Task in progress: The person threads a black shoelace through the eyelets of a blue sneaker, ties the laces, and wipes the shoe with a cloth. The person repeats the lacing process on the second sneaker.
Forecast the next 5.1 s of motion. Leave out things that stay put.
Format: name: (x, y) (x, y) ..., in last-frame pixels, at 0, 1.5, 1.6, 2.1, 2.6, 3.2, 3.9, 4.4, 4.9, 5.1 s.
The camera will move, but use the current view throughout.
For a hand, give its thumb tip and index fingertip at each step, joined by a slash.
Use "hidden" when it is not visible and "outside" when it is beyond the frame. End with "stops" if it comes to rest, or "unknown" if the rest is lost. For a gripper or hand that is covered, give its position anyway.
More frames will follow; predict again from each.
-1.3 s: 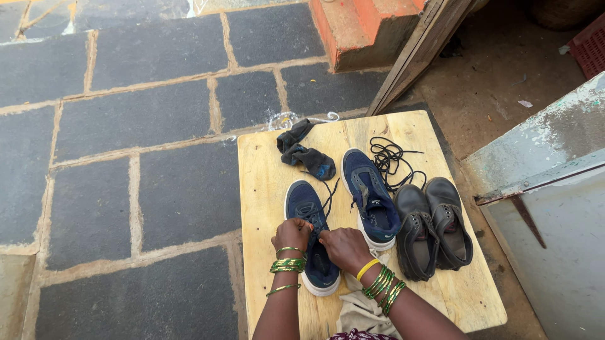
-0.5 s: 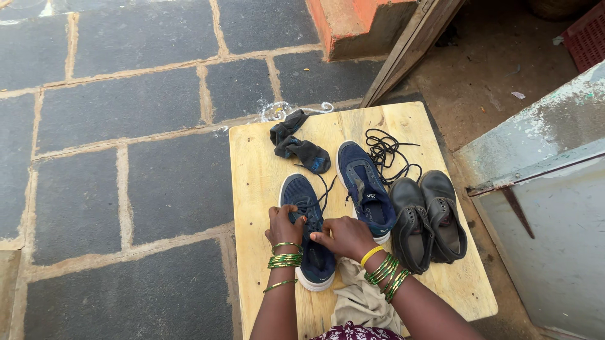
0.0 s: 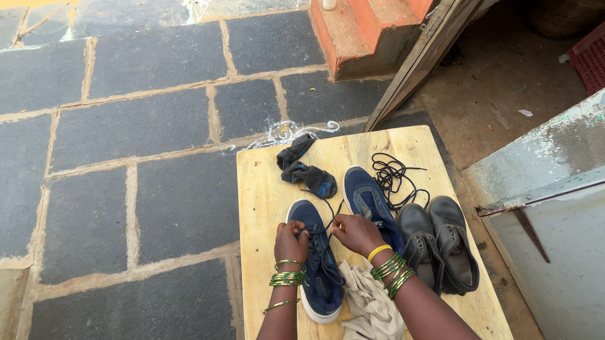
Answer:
dark sock with blue patches: (313, 178) (319, 188) (324, 189) (367, 158) (397, 175) (425, 170) (401, 177) (378, 213) (338, 237) (334, 248)
left hand: (306, 233)/(301, 228) (324, 209)/(316, 204) (319, 204)/(309, 205) (353, 230)/(342, 221) (386, 208)/(377, 194) (389, 219)/(383, 205) (392, 220)/(379, 195) (371, 228)/(361, 202) (331, 247)/(321, 226) (333, 269)/(318, 238)
right hand: (332, 230)/(337, 229) (334, 192)/(331, 187) (342, 187)/(338, 180) (395, 152)/(387, 146) (408, 182)/(409, 181) (430, 171)/(429, 168) (419, 179)/(418, 171) (397, 214)/(390, 196) (351, 242)/(344, 224) (341, 253)/(336, 235)

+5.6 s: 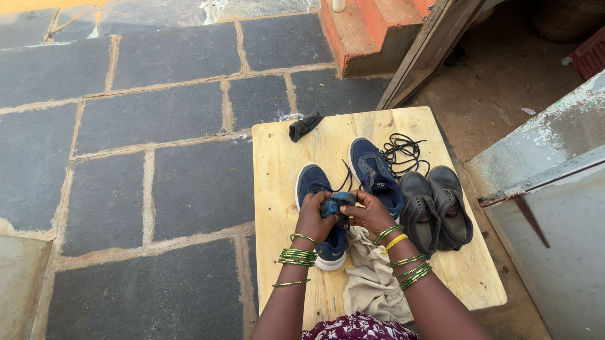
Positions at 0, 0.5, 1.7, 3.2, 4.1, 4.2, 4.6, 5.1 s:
dark sock with blue patches: (337, 204) (330, 216) hidden hidden hidden hidden hidden hidden
left hand: (334, 218)/(328, 196) (323, 234)/(318, 215) (321, 227)/(321, 217) (322, 232)/(325, 225) (322, 230)/(325, 220) (321, 231)/(327, 218) (329, 235)/(325, 220) (323, 229)/(322, 228)
right hand: (344, 208)/(344, 199) (339, 219)/(342, 210) (332, 222)/(326, 217) (336, 246)/(327, 238) (343, 232)/(334, 224) (347, 223)/(342, 218) (341, 229)/(343, 218) (335, 221)/(337, 219)

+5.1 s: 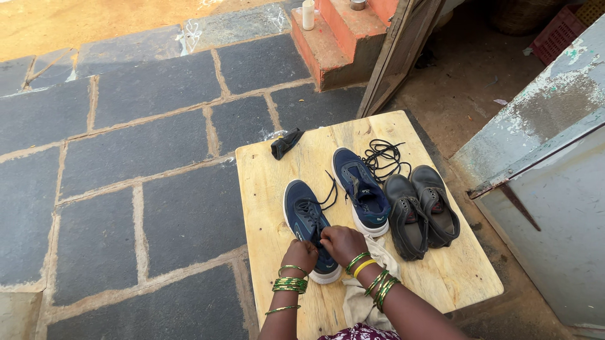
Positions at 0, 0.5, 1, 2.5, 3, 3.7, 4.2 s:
beige cloth: (369, 288) (369, 288) (369, 288) (388, 298) (410, 288) (430, 250) (394, 265)
left hand: (315, 251)/(314, 251) (313, 255)/(314, 254) (314, 254)/(312, 253) (333, 265)/(315, 256) (325, 254)/(312, 245) (342, 238)/(334, 227) (326, 235)/(318, 228)
right hand: (325, 243)/(326, 241) (319, 244)/(323, 244) (318, 242)/(321, 243) (359, 253)/(357, 247) (393, 266)/(381, 256) (393, 236)/(384, 214) (368, 247)/(367, 230)

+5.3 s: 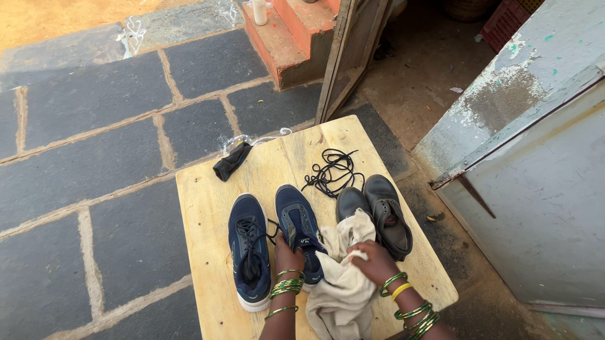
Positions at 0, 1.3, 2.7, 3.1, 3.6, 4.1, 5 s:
unlaced blue sneaker: (301, 232) (303, 228) (301, 219) (316, 216) (303, 207) (305, 227) (309, 219)
beige cloth: (342, 274) (344, 269) (378, 271) (332, 194) (370, 202) (354, 188) (360, 238)
left hand: (299, 247)/(281, 232) (302, 243)/(290, 221) (291, 246)/(290, 241) (302, 238)/(302, 231) (283, 241)/(278, 210) (292, 248)/(284, 216) (287, 230)/(282, 221)
right hand: (354, 259)/(352, 251) (330, 196)/(330, 186) (385, 254)/(371, 241) (330, 217)/(342, 183) (368, 219)/(370, 196) (354, 208)/(355, 185) (379, 248)/(359, 241)

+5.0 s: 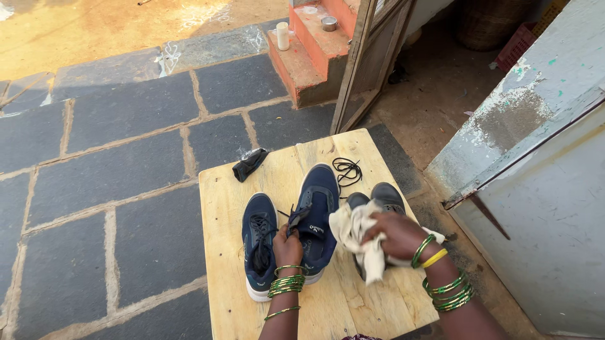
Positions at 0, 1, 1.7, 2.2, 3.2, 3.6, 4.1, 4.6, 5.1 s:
unlaced blue sneaker: (315, 219) (312, 202) (341, 204) (344, 221) (391, 216) (510, 242) (524, 241) (530, 227) (512, 215)
beige cloth: (361, 234) (346, 217) (404, 205) (385, 228) (390, 288) (506, 256) (523, 256) (523, 249) (507, 219)
left hand: (294, 229)/(289, 221) (320, 222)/(330, 216) (318, 229)/(317, 214) (319, 236)/(319, 219) (365, 227)/(366, 206) (472, 249)/(479, 226) (492, 247)/(501, 216) (509, 223)/(499, 213) (492, 215)/(480, 209)
right hand: (378, 244)/(360, 237) (352, 258)/(348, 231) (407, 230)/(416, 202) (396, 251)/(387, 230) (421, 279)/(415, 271) (511, 258)/(546, 244) (557, 272)/(564, 254) (550, 264)/(568, 241) (546, 232)/(553, 217)

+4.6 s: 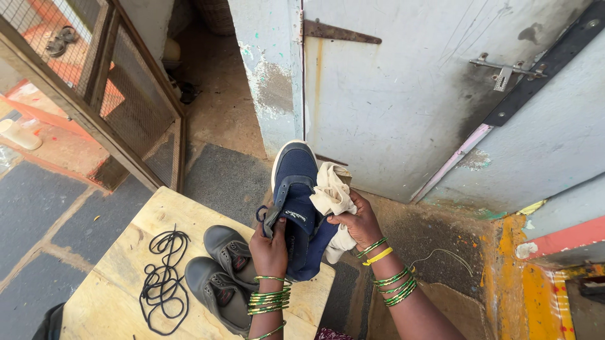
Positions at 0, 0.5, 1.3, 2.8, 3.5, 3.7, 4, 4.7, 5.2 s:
unlaced blue sneaker: (298, 208) (276, 214) (167, 295) outside outside outside outside outside outside
beige cloth: (334, 198) (309, 187) (262, 312) outside stops
loose black shoelace: (165, 280) (165, 280) (165, 280) (165, 280) (165, 280) (165, 280) (165, 280) (155, 278) (116, 304)
left hand: (281, 219)/(274, 212) (261, 227)/(256, 224) (158, 311)/(163, 310) outside outside outside outside outside outside
right hand: (330, 221)/(329, 193) (309, 203)/(308, 185) (255, 326)/(249, 311) outside outside (191, 326)/(186, 332) (198, 317)/(194, 323) (172, 313)/(167, 307) outside

